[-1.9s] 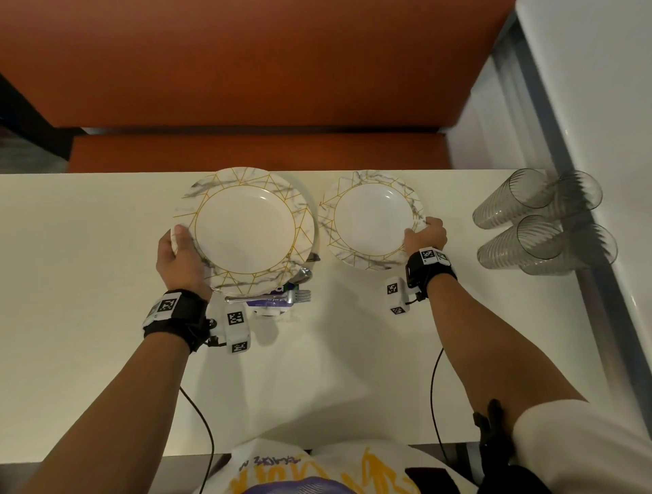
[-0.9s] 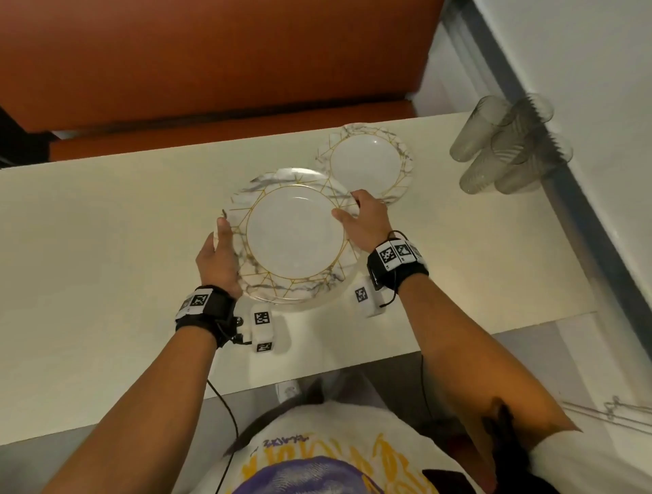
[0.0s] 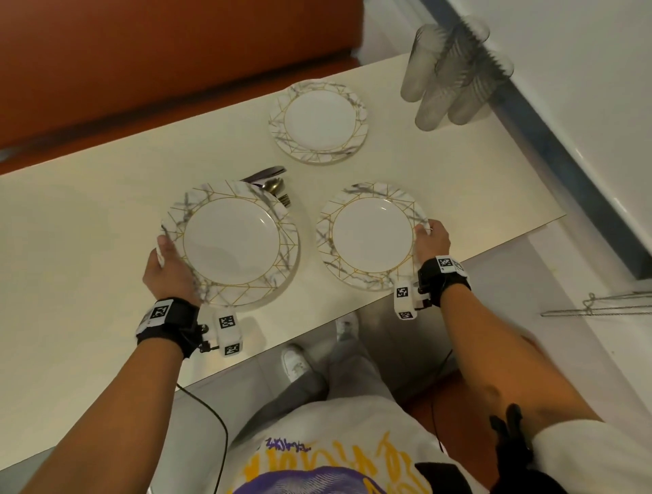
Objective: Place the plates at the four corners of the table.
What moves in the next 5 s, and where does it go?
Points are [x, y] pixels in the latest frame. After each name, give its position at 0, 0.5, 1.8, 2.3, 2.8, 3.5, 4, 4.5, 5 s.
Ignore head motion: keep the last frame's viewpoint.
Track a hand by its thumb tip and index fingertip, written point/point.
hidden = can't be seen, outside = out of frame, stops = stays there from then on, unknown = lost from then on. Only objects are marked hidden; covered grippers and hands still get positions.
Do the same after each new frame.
marble-patterned plate: hidden hidden [199, 221] [171, 152] [151, 182] [130, 185] stops
marble-patterned plate: [231, 241] [240, 239] [172, 241] [95, 263] [93, 269] [96, 269] [155, 282] [171, 315] [168, 322]
left hand: [164, 238]/[164, 247] [167, 231]/[177, 247] [59, 248]/[108, 256] outside/[47, 292] outside/[36, 296] outside/[42, 300] [83, 308]/[95, 310] [108, 330]/[106, 324] [103, 334]/[103, 323]
right hand: [422, 227]/[425, 223] [411, 238]/[427, 225] [222, 183]/[234, 169] [207, 124]/[211, 123] [193, 157]/[196, 151] [178, 167]/[172, 158] [194, 238]/[188, 223] [216, 282]/[215, 265] [215, 291]/[215, 271]

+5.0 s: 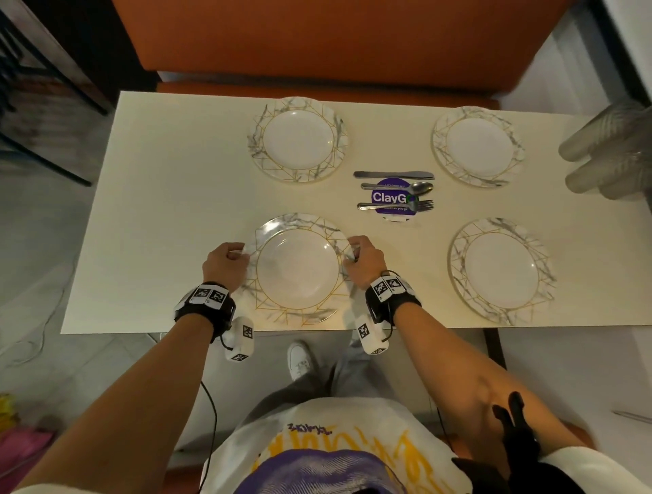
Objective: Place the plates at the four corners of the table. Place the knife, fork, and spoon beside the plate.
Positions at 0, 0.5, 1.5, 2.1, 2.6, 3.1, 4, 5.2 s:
table knife: hidden hidden hidden hidden hidden [377, 200] [377, 263] [367, 270]
table knife: [393, 174] [393, 174] [408, 174] [410, 158] [388, 145] [354, 200] [338, 228] [340, 232]
left hand: [246, 256]/[245, 247] [294, 217]/[296, 211] [389, 175]/[391, 174] [389, 167]/[391, 166] [387, 156]/[386, 154] [357, 208]/[354, 207] [342, 237]/[336, 234] [345, 238]/[340, 234]
right hand: [349, 259]/[351, 242] [397, 222]/[389, 217] [425, 172]/[421, 172] [427, 153]/[426, 150] [398, 139]/[397, 143] [376, 196]/[374, 199] [373, 258]/[379, 260] [369, 273]/[366, 250]

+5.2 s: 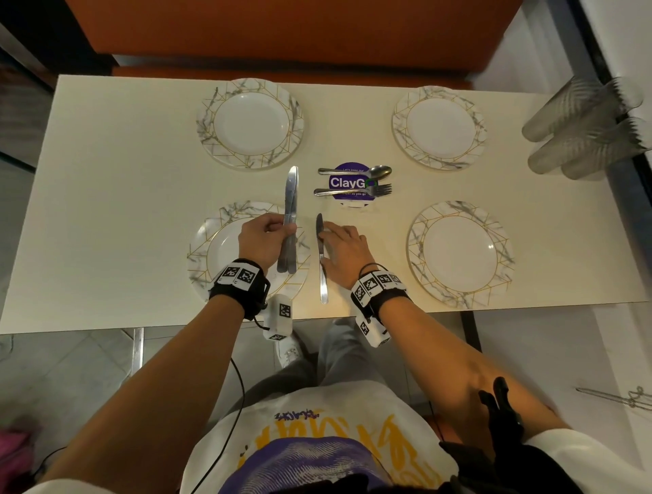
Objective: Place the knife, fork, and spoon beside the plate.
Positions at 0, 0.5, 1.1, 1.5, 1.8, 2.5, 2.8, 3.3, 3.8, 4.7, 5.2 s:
table knife: hidden [360, 216] [497, 218] [511, 254] [508, 259] [500, 261] [506, 250] stops
table knife: [289, 219] [356, 214] [481, 214] [488, 223] [489, 222] [489, 220] [490, 220] [492, 197] [444, 135] [400, 118] [424, 138]
left hand: [294, 225]/[290, 221] [364, 221]/[361, 218] [486, 225]/[481, 222] [488, 230]/[492, 227] [489, 229]/[492, 227] [488, 227]/[490, 225] [488, 228]/[490, 224] [487, 202]/[496, 200] [416, 159]/[415, 153] [398, 108]/[384, 90] [392, 108]/[388, 104]
right hand: [324, 260]/[321, 237] [370, 210]/[369, 207] [516, 215]/[516, 213] [532, 249]/[525, 251] [528, 250]/[528, 250] [519, 257]/[515, 233] [525, 248]/[522, 226] [518, 151]/[507, 155] [481, 110]/[478, 110] [409, 151]/[406, 146] [431, 155]/[430, 156]

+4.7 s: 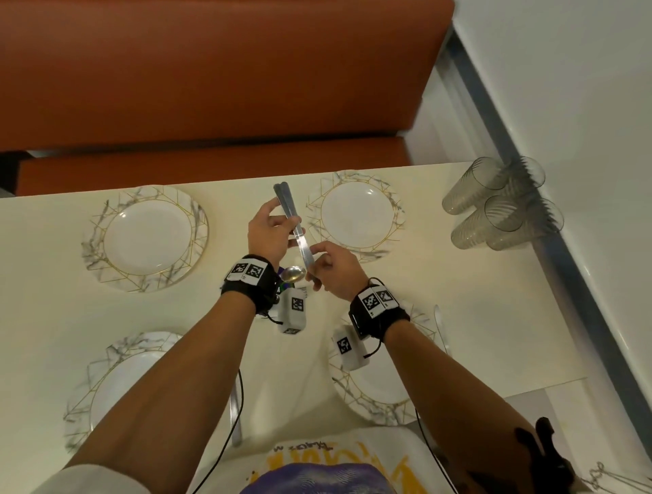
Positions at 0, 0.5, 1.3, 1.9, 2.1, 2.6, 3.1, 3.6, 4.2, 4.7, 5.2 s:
table knife: [300, 228] [328, 245] [352, 252] [349, 250] [349, 250] [341, 246] [288, 238] [170, 250] [70, 244] [83, 246] [83, 247]
left hand: [295, 219]/[280, 199] [293, 213]/[290, 207] [295, 214]/[291, 211] [303, 236]/[293, 208] [303, 234]/[293, 206] [297, 226]/[295, 213] [285, 242]/[283, 229] [159, 254]/[153, 236] [55, 248]/[60, 236] [67, 243]/[71, 241] [76, 262]/[74, 238]
right hand: [312, 263]/[310, 256] [337, 262]/[337, 263] [360, 266]/[359, 267] [356, 264]/[355, 264] [356, 263]/[355, 264] [349, 260]/[348, 260] [300, 266]/[301, 265] [195, 282]/[197, 285] [188, 293]/[180, 293] [190, 293]/[181, 292] [183, 294]/[177, 293]

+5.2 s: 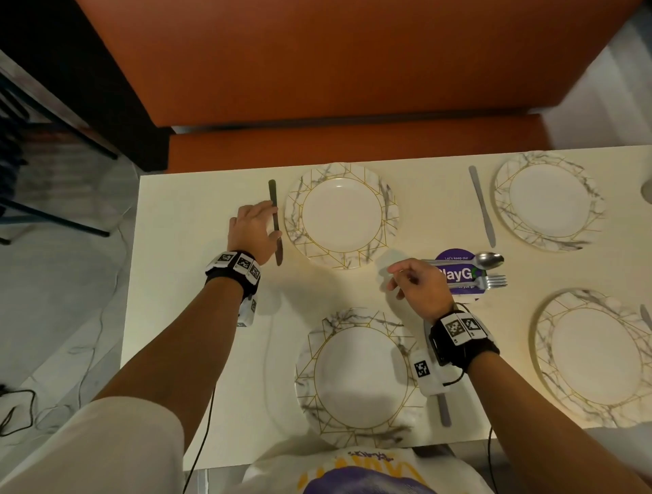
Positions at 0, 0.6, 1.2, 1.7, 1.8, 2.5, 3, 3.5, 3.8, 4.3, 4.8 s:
metal spoon: hidden hidden hidden hidden hidden hidden [465, 309] [461, 366] [462, 370] [458, 372] [464, 371]
metal spoon: [470, 262] [470, 262] [447, 261] [457, 256] [457, 249] [440, 245] [422, 302] [402, 331] [404, 329] [404, 331] [423, 329]
left hand: [277, 235]/[273, 212] [278, 222]/[278, 207] [425, 245]/[430, 241] [466, 258]/[460, 252] [472, 251]/[465, 247] [472, 260]/[473, 257] [453, 325]/[452, 322] [430, 354]/[429, 357] [433, 355]/[430, 355] [433, 357]/[430, 354] [457, 356]/[446, 351]
right hand: [398, 274]/[391, 272] [410, 272]/[401, 269] [497, 260]/[494, 257] [498, 253]/[500, 261] [501, 243]/[501, 249] [476, 241]/[474, 241] [465, 303]/[458, 311] [465, 353]/[462, 359] [460, 357]/[463, 364] [455, 367]/[456, 364] [481, 354]/[474, 353]

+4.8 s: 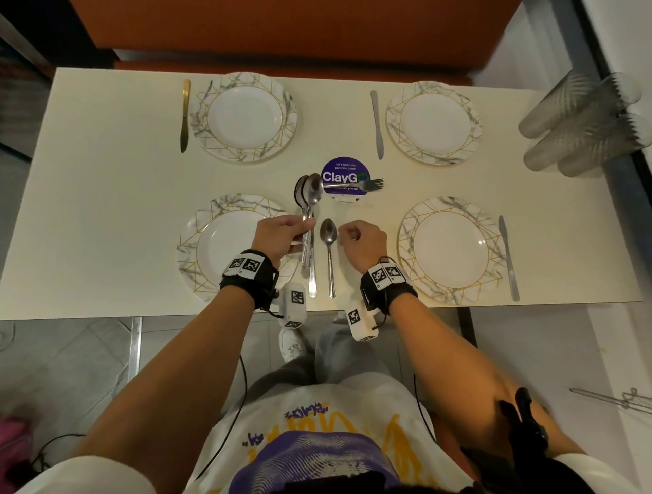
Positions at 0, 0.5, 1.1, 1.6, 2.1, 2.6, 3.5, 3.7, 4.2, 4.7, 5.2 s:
metal spoon: hidden [402, 208] [506, 245] [502, 259] [504, 260] [519, 259] stops
metal spoon: hidden hidden hidden hidden hidden hidden hidden [383, 90] [363, 117] [362, 123] [361, 125]
metal spoon: [307, 219] [409, 206] [487, 220] [491, 218] [492, 217] [498, 187] [384, 85] [385, 94] [397, 109] [400, 112] [403, 113]
left hand: [313, 221]/[310, 223] [420, 214]/[412, 216] [491, 223]/[495, 228] [497, 220]/[494, 227] [492, 218]/[499, 222] [489, 192]/[502, 196] [380, 88]/[378, 76] [383, 104]/[383, 91] [361, 119]/[362, 116] [357, 121]/[352, 124] [357, 124]/[350, 128]
right hand: [344, 231]/[341, 233] [418, 198]/[417, 200] [534, 237]/[530, 239] [527, 252]/[528, 253] [536, 246]/[534, 250] [516, 162]/[512, 159] [395, 115]/[399, 113] [395, 119]/[398, 120] [410, 136]/[410, 132] [413, 137]/[412, 134] [416, 138]/[415, 136]

